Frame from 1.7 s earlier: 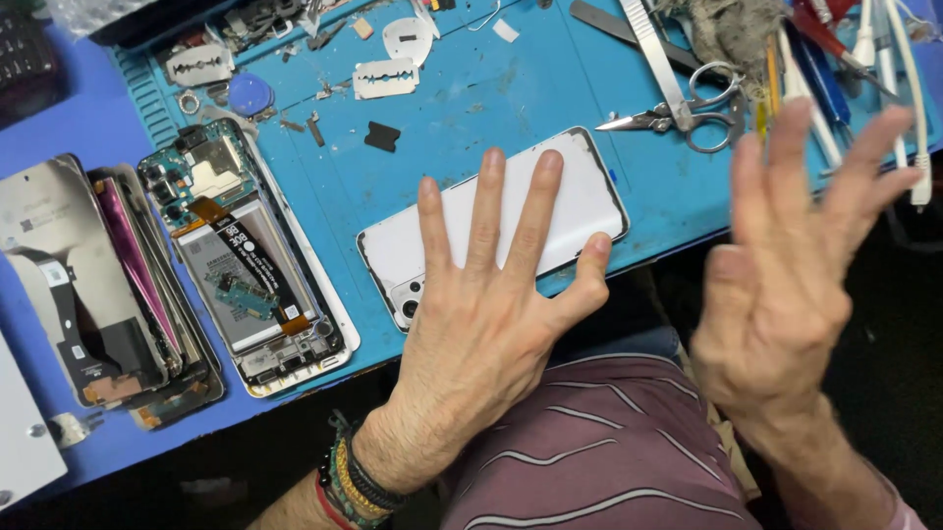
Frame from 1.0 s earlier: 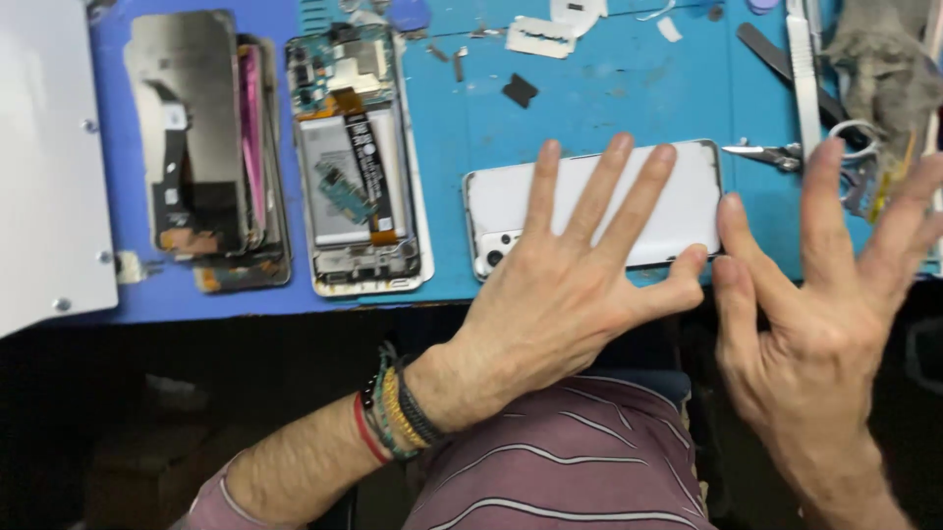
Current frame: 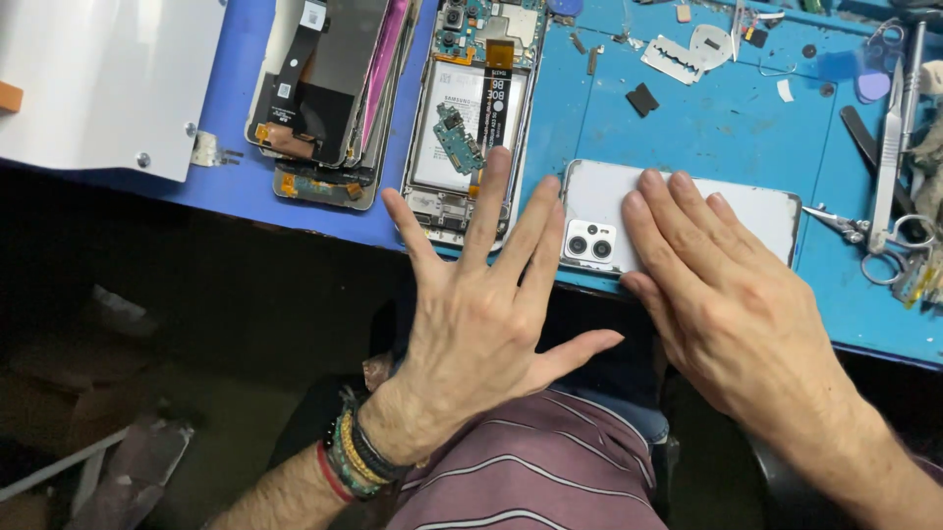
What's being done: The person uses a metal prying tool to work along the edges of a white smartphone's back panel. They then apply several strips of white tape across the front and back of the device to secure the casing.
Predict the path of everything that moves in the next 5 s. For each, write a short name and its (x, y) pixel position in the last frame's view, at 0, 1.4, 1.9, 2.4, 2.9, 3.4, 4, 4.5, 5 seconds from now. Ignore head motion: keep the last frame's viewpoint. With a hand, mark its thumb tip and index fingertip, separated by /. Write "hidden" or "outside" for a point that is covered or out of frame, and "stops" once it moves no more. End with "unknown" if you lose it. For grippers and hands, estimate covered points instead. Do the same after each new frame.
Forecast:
left hand: (622, 334)/(563, 200) (632, 248)/(611, 138) (615, 270)/(641, 157) (573, 258)/(595, 145) (675, 272)/(712, 177) (630, 316)/(648, 230) (576, 337)/(586, 314) (652, 381)/(668, 380) (675, 428)/(719, 420)
right hand: (628, 276)/(632, 195) (638, 265)/(648, 186) (689, 288)/(697, 219) (701, 277)/(711, 208) (694, 286)/(703, 217) (763, 287)/(783, 201) outside unknown

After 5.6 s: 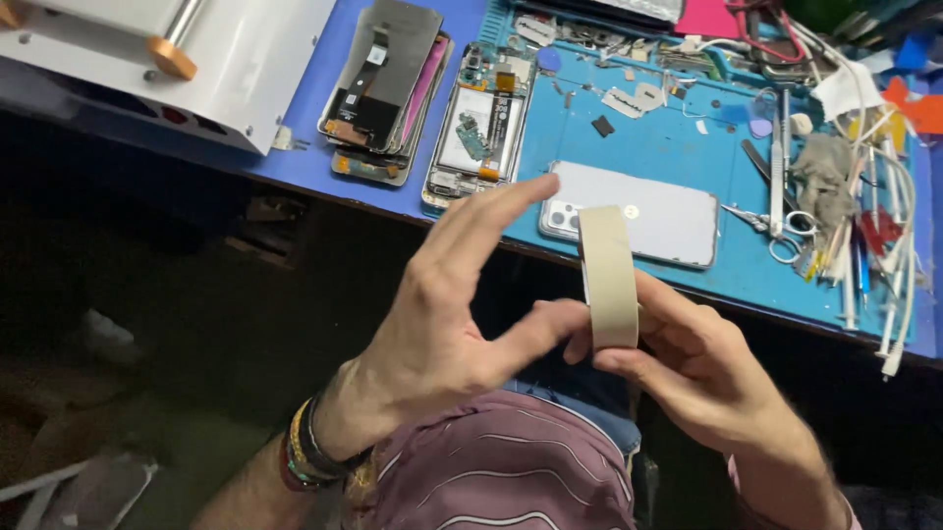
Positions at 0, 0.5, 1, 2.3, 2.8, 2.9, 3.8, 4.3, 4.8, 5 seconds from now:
white smartphone: (631, 213) (631, 213) (631, 213) (631, 213) (631, 213) (631, 213) (631, 213) (586, 215) (614, 260) (660, 293)
roll of white masking tape: (609, 280) (611, 246) (628, 239) (666, 258) (673, 276) (689, 312) (810, 319) (807, 332) (853, 330) (805, 297)
left hand: (577, 320)/(557, 188) (623, 324)/(605, 210) (630, 318)/(625, 221) (621, 292)/(644, 239) (633, 269)/(638, 246) (637, 277)/(636, 253) (614, 236)/(616, 140) (586, 275)/(594, 173) (631, 272)/(639, 260) (667, 318)/(675, 325)
right hand: (612, 368)/(598, 269) (601, 343)/(570, 288) (616, 335)/(576, 292) (657, 349)/(629, 310) (644, 406)/(646, 314) (678, 380)/(694, 290) (796, 334)/(800, 306) (788, 349)/(789, 317) (854, 326)/(864, 272) (767, 323)/(795, 253)

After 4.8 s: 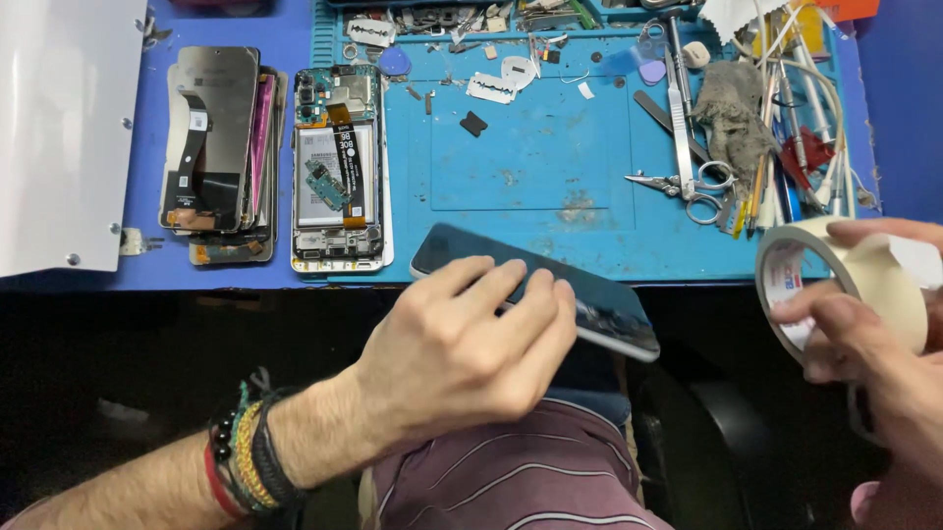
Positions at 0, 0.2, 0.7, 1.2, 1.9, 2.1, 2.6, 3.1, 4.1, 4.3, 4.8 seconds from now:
white smartphone: (533, 291) (577, 332) (612, 269) (572, 272) (562, 286) (567, 286) (576, 276) (583, 275) (578, 305) (572, 318) (591, 286)
roll of white masking tape: (837, 294) (771, 274) (734, 261) (702, 282) (695, 334) (686, 332) (698, 307) (695, 300) (735, 311) (723, 309) (699, 305)
left hand: (551, 304)/(556, 291) (583, 366)/(592, 373) (505, 264)/(454, 175) (551, 265)/(582, 230) (543, 272)/(570, 247) (551, 282)/(574, 240) (563, 277)/(574, 242) (596, 295)/(567, 249) (582, 315)/(576, 233) (573, 321)/(566, 221) (577, 292)/(563, 221)
right hand: (835, 292)/(844, 224) (733, 308)/(754, 224) (682, 295)/(725, 215) (716, 309)/(713, 224) (718, 326)/(666, 331) (690, 344)/(666, 368) (631, 320)/(648, 366) (636, 312)/(651, 351) (676, 329)/(672, 356) (666, 324)/(654, 357) (647, 309)/(635, 333)

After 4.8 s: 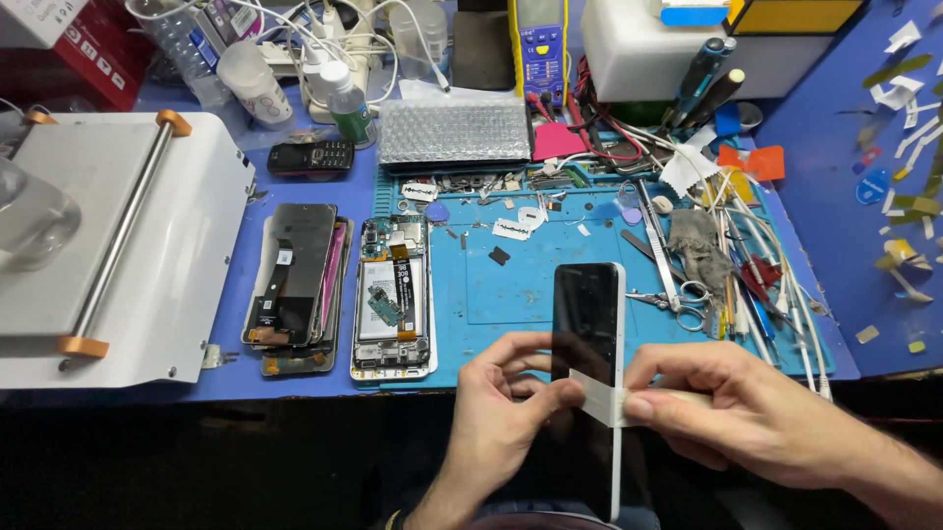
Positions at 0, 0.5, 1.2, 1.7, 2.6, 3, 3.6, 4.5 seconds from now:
white smartphone: (589, 390) (592, 389) (578, 400) (549, 408) (552, 394) (560, 422) (565, 426) (581, 387)
roll of white masking tape: (681, 402) (660, 418) (664, 432) (691, 384) (669, 379) (680, 403) (673, 439) (671, 404)
left hand: (579, 396)/(560, 338) (598, 430)/(596, 345) (590, 457)/(599, 356) (553, 464)/(585, 374) (586, 416)/(590, 364) (574, 452)/(601, 366) (572, 453)/(565, 388) (590, 423)/(552, 315)
right hand: (639, 408)/(633, 432) (632, 433)/(629, 449) (639, 458)/(624, 476) (656, 411)/(657, 432) (631, 389)/(637, 395) (638, 424)/(615, 436) (627, 453)/(632, 477) (630, 420)/(625, 435)

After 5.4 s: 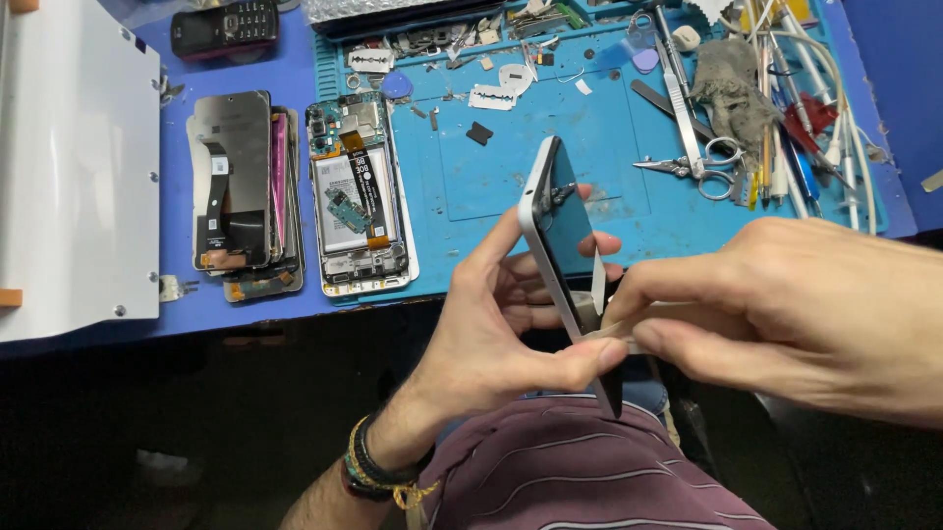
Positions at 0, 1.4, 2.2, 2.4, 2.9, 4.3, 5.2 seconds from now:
white smartphone: (572, 275) (572, 292) (571, 290) (567, 292) (537, 294) (544, 254) (560, 232)
roll of white masking tape: (670, 317) (697, 235) (694, 263) (685, 268) (634, 262) (673, 236) (683, 218)
left hand: (602, 362)/(586, 196) (572, 344)/(603, 298) (538, 309)/(536, 338) (562, 308)/(572, 288) (592, 298)/(587, 272) (583, 249)/(581, 232) (571, 237)/(548, 174)
right hand: (671, 333)/(645, 357) (655, 274)/(672, 282) (645, 285)/(652, 316) (637, 284)/(646, 312) (624, 296)/(606, 287) (610, 247)/(651, 179) (635, 252)/(641, 142)

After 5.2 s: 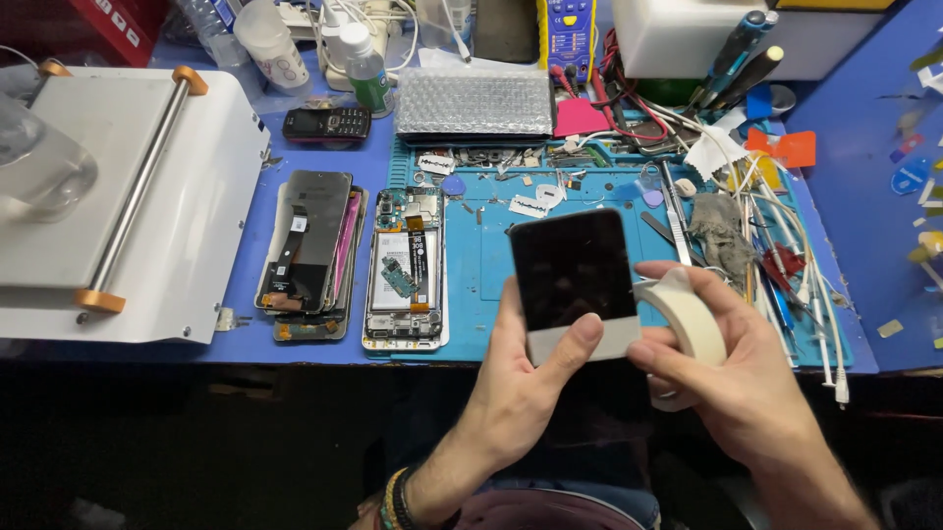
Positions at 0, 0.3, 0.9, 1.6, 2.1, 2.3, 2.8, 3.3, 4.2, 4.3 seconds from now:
white smartphone: (582, 327) (630, 284) (627, 265) (603, 290) (549, 274) (558, 288) (559, 289) (559, 290) (569, 285) (576, 292)
roll of white masking tape: (681, 331) (721, 319) (709, 312) (701, 314) (682, 324) (645, 347) (656, 343) (729, 326) (710, 408) (707, 411)
left hand: (592, 331)/(574, 280) (576, 344)/(591, 349) (575, 361)/(587, 373) (564, 325)/(574, 273) (560, 320)/(585, 275) (588, 334)/(593, 293) (604, 358)/(599, 334) (600, 346)/(602, 341) (570, 311)/(547, 262) (577, 315)/(552, 261)
right hand: (640, 354)/(648, 266) (683, 313)/(698, 248) (679, 294)/(693, 242) (657, 312)/(681, 247) (620, 359)/(659, 249) (589, 414)/(598, 294) (595, 413)/(585, 304) (669, 367)/(653, 308) (674, 360)/(672, 401) (664, 373)/(669, 416)

